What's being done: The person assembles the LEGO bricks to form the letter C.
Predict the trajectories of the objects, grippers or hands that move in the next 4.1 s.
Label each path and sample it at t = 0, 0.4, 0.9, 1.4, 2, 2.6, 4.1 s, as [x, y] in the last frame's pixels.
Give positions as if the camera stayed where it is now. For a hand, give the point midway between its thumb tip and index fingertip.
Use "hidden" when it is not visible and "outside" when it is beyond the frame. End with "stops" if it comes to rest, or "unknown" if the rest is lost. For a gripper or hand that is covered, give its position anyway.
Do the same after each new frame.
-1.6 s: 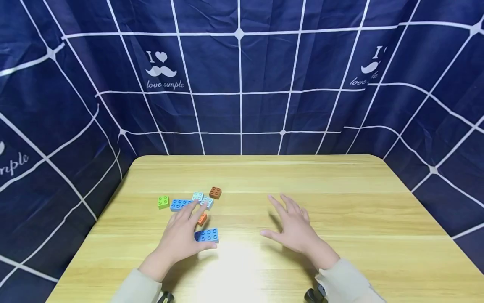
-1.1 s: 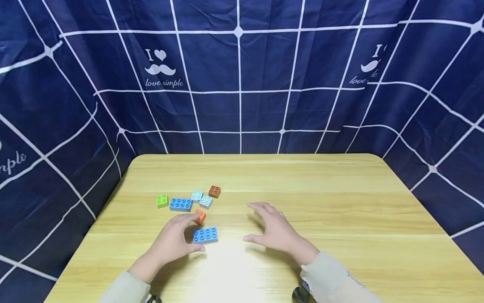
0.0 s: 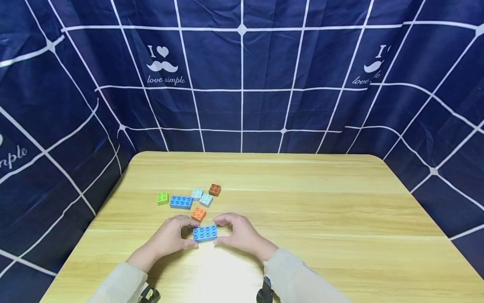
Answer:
long blue 2x4 brick: [205, 233] [206, 234] [216, 233] [236, 233] [252, 236] [257, 238] [257, 239]
left hand: [205, 237] [206, 238] [217, 237] [236, 237] [253, 240] [258, 241] [192, 227]
right hand: [219, 233] [217, 236] [227, 236] [247, 237] [263, 240] [268, 242] [268, 242]

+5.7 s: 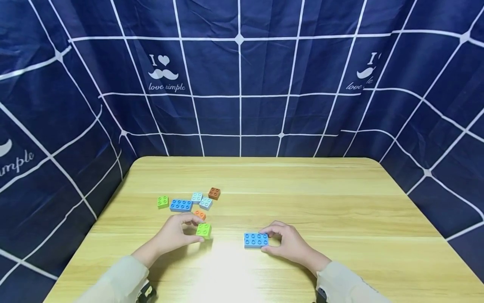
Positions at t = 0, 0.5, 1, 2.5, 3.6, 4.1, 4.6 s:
lime green square brick: [203, 230] [236, 230] [259, 235] [268, 235] stops
left hand: [211, 234] [244, 235] [267, 241] [276, 240] [276, 242] [275, 244] [249, 226]
right hand: [267, 243] [267, 244] [268, 243] [268, 239] [275, 238] stops

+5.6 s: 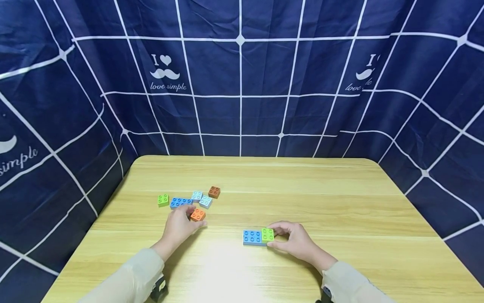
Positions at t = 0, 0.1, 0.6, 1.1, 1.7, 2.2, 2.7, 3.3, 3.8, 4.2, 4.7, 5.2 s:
orange square brick: [198, 215] [198, 216] [209, 219] [231, 226] [242, 232] stops
left hand: [206, 217] [206, 218] [216, 221] [240, 228] [252, 236] [252, 238] [252, 239] [225, 216] [189, 200] [171, 195] [168, 200] [169, 202]

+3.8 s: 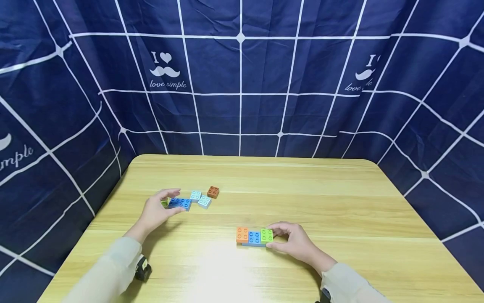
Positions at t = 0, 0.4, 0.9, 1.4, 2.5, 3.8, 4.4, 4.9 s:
lime green square brick: [164, 203] [164, 203] [164, 203] [161, 200] [208, 195] [267, 231] stops
left hand: [188, 200] [170, 195] [166, 199] [167, 202] [215, 198] [276, 237] stops

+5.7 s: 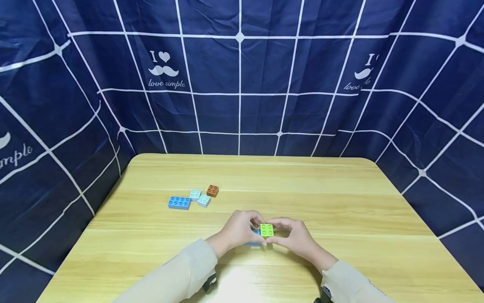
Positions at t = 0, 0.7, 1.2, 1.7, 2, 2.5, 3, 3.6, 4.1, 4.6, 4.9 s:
pale blue square brick: [204, 200] [204, 200] [204, 200] [204, 200] [203, 199] [205, 200] [218, 197] [255, 219] [268, 224] stops
left hand: [274, 237] [257, 227] [221, 203] [212, 199] [212, 200] [212, 202] [225, 199] [263, 224] [275, 230] [277, 231] [278, 233]

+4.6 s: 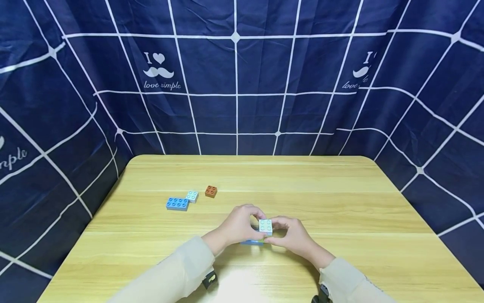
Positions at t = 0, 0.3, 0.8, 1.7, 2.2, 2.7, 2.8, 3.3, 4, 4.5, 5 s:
pale blue square brick: [192, 196] [192, 196] [192, 196] [192, 196] [192, 196] [192, 196] [192, 196] [191, 197] [195, 189] [231, 201] [258, 220]
left hand: [274, 232] [274, 234] [273, 233] [261, 228] [218, 200] [201, 194] [200, 195] [199, 197] [202, 190] [238, 204] [267, 224]

